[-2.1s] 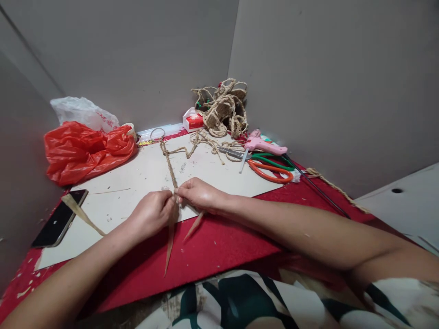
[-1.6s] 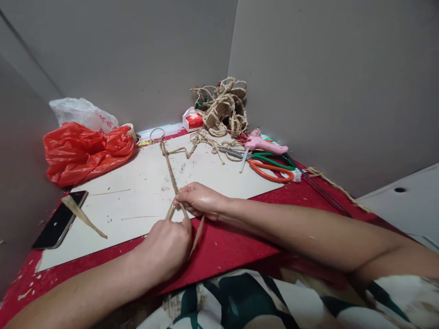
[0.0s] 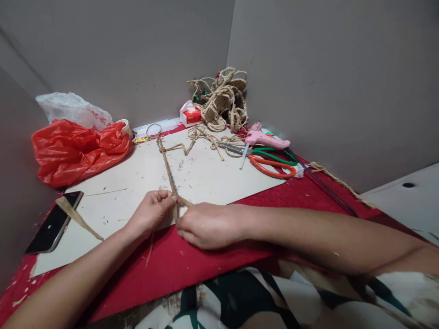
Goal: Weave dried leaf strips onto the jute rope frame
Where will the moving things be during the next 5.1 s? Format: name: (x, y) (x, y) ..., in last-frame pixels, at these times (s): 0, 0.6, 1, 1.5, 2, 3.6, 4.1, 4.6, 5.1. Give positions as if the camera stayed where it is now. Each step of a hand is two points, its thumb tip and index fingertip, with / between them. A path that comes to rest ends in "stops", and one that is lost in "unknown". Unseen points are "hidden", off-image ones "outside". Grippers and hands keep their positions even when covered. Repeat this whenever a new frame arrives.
braided straw rope with loose leaf ends: (171, 181) (171, 178) (170, 179) (171, 180) (170, 182) (170, 182) (155, 171) (143, 162) (165, 181)
long dried leaf strip: (75, 216) (75, 216) (75, 216) (75, 216) (75, 216) (75, 216) (75, 216) (68, 200) (191, 169)
left hand: (182, 197)/(178, 206) (184, 195)/(182, 204) (182, 198)/(180, 207) (175, 199)/(176, 208) (174, 227)/(180, 222) (181, 198)/(179, 210) unknown
right hand: (184, 232)/(192, 238) (167, 194)/(182, 207) (170, 201)/(180, 205) (173, 195)/(184, 202) (173, 198)/(172, 206) (181, 237)/(188, 242) (90, 219)/(96, 219) (73, 211)/(75, 208) (189, 179)/(195, 177)

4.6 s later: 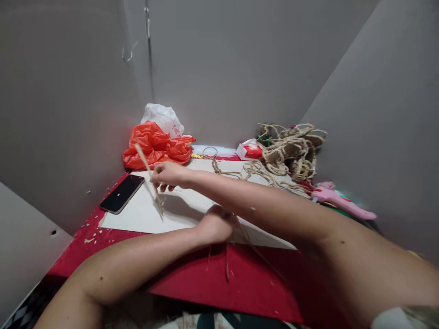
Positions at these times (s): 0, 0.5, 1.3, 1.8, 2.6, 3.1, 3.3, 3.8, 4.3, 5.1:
braided straw rope with loose leaf ends: (217, 170) (239, 194) (239, 191) (217, 172) (220, 133) (216, 143) (212, 145) (201, 145) (219, 140) (209, 145)
long dried leaf strip: (150, 175) (267, 195) (261, 213) (251, 207) stops
left hand: (239, 219)/(242, 226) (249, 215)/(238, 223) (244, 205)/(243, 211) (218, 188)/(219, 194) (211, 139)/(211, 144) (214, 151)/(213, 156) (212, 154)/(211, 158) (189, 142)/(188, 148) (186, 140)/(186, 141) unknown
right hand: (154, 185)/(157, 183) (266, 202)/(272, 202) (261, 210)/(265, 213) (226, 165)/(224, 164) (231, 139)/(230, 135) (218, 149)/(220, 147) (218, 149)/(220, 148) (210, 154)/(214, 151) (268, 132)/(265, 125) (324, 125)/(321, 125)

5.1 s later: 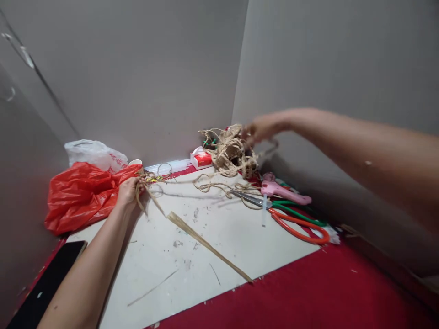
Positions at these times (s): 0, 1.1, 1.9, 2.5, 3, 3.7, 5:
braided straw rope with loose leaf ends: (154, 177) (167, 174) (171, 182) (178, 178) (176, 181) (176, 185) (174, 184)
right hand: (244, 136)/(242, 136) (188, 163)/(184, 165) (179, 183)/(174, 180) (180, 178)/(180, 178) (177, 177)/(178, 178) (175, 181)/(180, 186) (173, 184)/(179, 188)

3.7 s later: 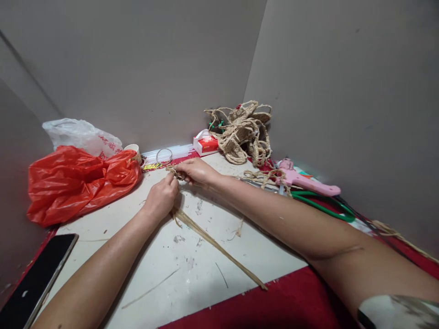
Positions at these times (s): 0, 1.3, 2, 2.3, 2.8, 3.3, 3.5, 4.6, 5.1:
left hand: (174, 188)/(176, 190) (175, 188)/(174, 192) (174, 187)/(177, 189) (173, 184)/(173, 189) (171, 182)/(170, 190) (177, 184)/(176, 192) (180, 184)/(177, 191) (171, 180)/(172, 177) (171, 175)/(173, 173)
right hand: (174, 168)/(180, 173) (172, 172)/(178, 176) (178, 178)/(182, 179) (177, 173)/(179, 173) (179, 167)/(183, 167) (177, 160)/(183, 166) (180, 158)/(186, 164) (171, 164)/(172, 166) (171, 163)/(171, 163)

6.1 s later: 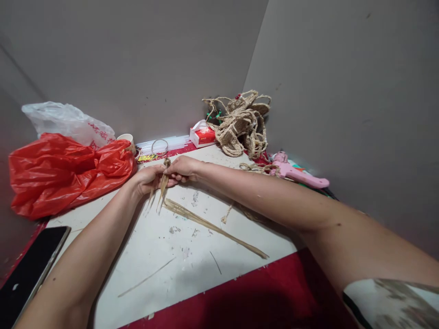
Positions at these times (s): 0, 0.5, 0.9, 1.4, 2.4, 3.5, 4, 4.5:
long dried leaf strip: (213, 228) (213, 228) (213, 228) (237, 234) (164, 225) (157, 218) (232, 162) (241, 196)
right hand: (165, 173)/(172, 175) (174, 174)/(176, 178) (188, 199)/(194, 201) (189, 203)/(184, 191) (167, 185)/(171, 187) (172, 175)/(175, 179) unknown

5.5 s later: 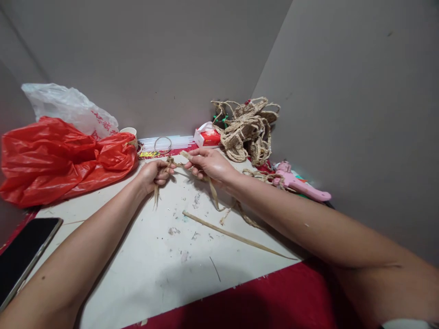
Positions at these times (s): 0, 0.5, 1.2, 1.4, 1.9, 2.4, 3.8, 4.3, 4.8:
thin dried leaf strip: (209, 180) (223, 178) (240, 204) (240, 205) (221, 196) (222, 200) (248, 176) (214, 185) (207, 201)
left hand: (168, 166)/(174, 167) (171, 166)/(174, 167) (171, 172)/(174, 173) (170, 172)/(175, 176) (165, 167)/(166, 175) (179, 181)/(178, 180) (172, 167)/(166, 169) stops
right hand: (187, 158)/(189, 157) (193, 166)/(188, 166) (171, 167)/(178, 173) (173, 169)/(180, 174) (170, 166)/(175, 171) (172, 171)/(180, 169) (216, 162)/(219, 166) (182, 162)/(185, 163) (176, 167)/(179, 166)

